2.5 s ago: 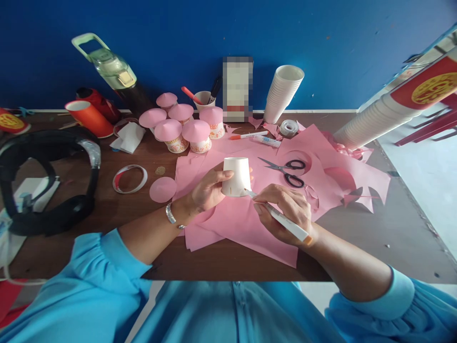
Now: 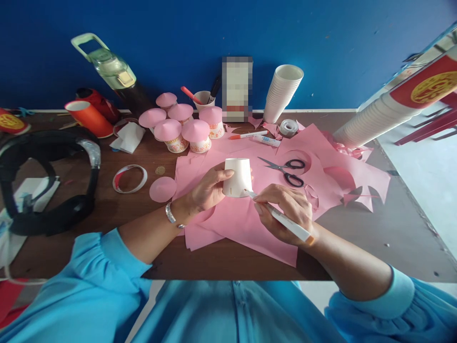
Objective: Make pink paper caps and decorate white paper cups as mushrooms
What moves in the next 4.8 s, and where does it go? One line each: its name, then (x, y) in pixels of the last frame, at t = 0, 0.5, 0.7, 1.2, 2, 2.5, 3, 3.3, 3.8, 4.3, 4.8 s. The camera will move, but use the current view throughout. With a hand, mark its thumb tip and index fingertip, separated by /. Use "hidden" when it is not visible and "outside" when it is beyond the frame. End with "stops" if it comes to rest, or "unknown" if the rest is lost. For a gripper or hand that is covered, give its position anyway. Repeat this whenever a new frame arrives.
left hand: (233, 170)/(249, 167) (233, 170)/(250, 167) (234, 170)/(250, 168) (239, 176)/(250, 166) (233, 169)/(248, 164) (235, 171)/(250, 165) (236, 172)/(251, 166) (235, 172)/(251, 167) (240, 179)/(249, 164) (232, 169)/(248, 164) (235, 172)/(250, 164)

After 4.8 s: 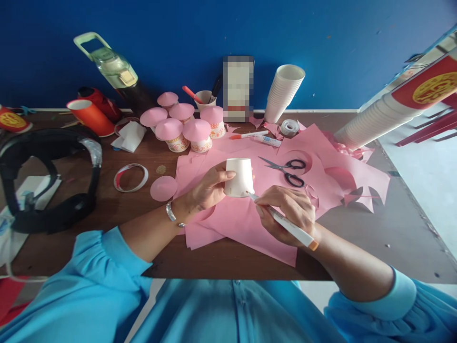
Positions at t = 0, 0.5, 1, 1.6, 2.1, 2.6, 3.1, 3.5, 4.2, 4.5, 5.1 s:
white paper cup: (239, 177) (240, 178) (240, 179) (240, 180) (238, 180) (239, 176) (238, 175) (236, 171) (241, 168) stops
white marker with orange end: (285, 222) (283, 221) (283, 221) (282, 221) (280, 227) (287, 228) (284, 218) (274, 195) (275, 195) (286, 215) (286, 207)
left hand: (236, 171)/(251, 164) (239, 173)/(253, 167) (238, 173)/(252, 167) (237, 174)/(251, 168) (241, 178)/(250, 163) (236, 169)/(249, 166) (236, 167)/(247, 163) (230, 161)/(246, 162) (243, 186)/(252, 172) (247, 195)/(250, 183) (252, 192)/(251, 166)
right hand: (262, 201)/(257, 207) (261, 200)/(257, 207) (260, 200)/(257, 207) (260, 201)/(257, 208) (258, 208)/(253, 215) (261, 206)/(256, 212) (262, 204)/(254, 199) (256, 191)/(253, 182) (260, 191)/(253, 183) (268, 211)/(259, 186) (266, 195)/(260, 192)

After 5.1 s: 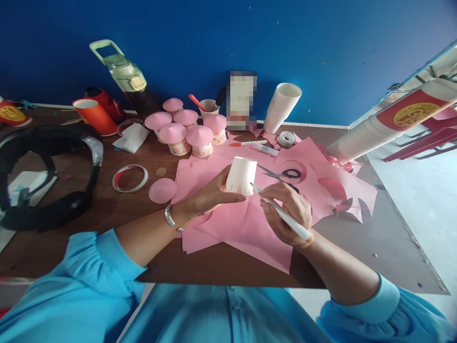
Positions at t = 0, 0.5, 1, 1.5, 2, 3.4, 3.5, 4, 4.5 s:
white paper cup: (241, 176) (242, 177) (243, 179) (243, 179) (241, 177) (253, 183) (248, 179) (238, 174) (238, 173)
white marker with orange end: (283, 213) (284, 217) (284, 222) (284, 222) (283, 211) (286, 182) (285, 184) (279, 228) (273, 219)
left hand: (251, 197)/(251, 172) (253, 199)/(252, 174) (257, 201)/(252, 178) (251, 201)/(250, 179) (253, 198)/(252, 172) (253, 208)/(252, 176) (252, 205)/(249, 173) (251, 195)/(243, 173) (251, 193)/(241, 173)
right hand: (265, 201)/(259, 198) (263, 201)/(260, 202) (260, 202)/(258, 205) (260, 202)/(258, 206) (267, 200)/(257, 195) (262, 189)/(271, 163) (266, 188)/(272, 163) (264, 230)/(253, 201) (255, 212)/(253, 202)

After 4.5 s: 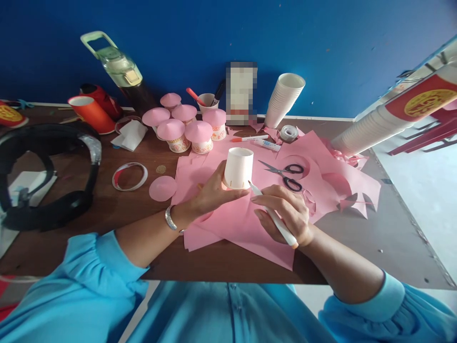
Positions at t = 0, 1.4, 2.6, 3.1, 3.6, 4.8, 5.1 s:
left hand: (253, 190)/(242, 169) (248, 189)/(249, 184) (245, 188)/(251, 171) (246, 187)/(248, 179) (248, 188)/(250, 173) (245, 188)/(247, 185) (247, 193)/(245, 189)

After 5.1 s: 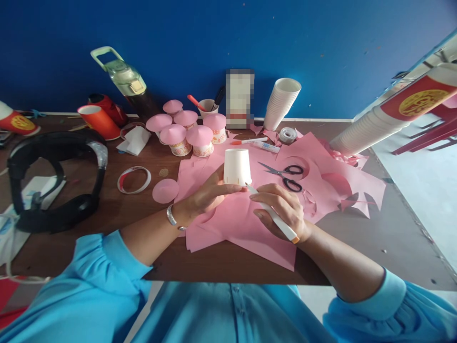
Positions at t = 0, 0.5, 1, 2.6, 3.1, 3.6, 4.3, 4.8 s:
white marker with orange end: (273, 214) (275, 214) (273, 186) (286, 189) (280, 217) (274, 197) (277, 221) (275, 222)
left hand: (246, 193)/(244, 190) (252, 192)/(249, 177) (251, 194)/(251, 166) (249, 192)/(245, 170) (250, 193)/(243, 174) unknown
right hand: (256, 209)/(250, 197) (256, 209)/(252, 198) (247, 197)/(254, 177) (263, 199)/(267, 173) (265, 209)/(258, 199) (260, 200)/(253, 188) (262, 212)/(258, 207) (263, 207)/(256, 212)

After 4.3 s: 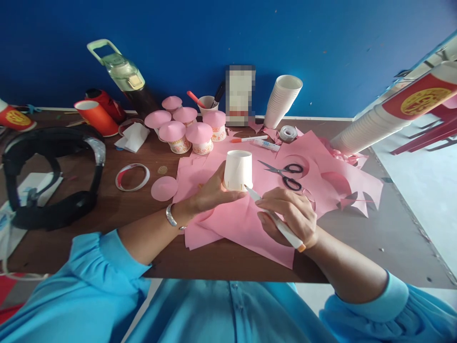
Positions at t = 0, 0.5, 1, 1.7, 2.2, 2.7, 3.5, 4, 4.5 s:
left hand: (253, 192)/(248, 166) (256, 195)/(249, 170) (254, 194)/(246, 170) (254, 195)/(250, 171) (253, 199)/(249, 172) (256, 198)/(248, 176) stops

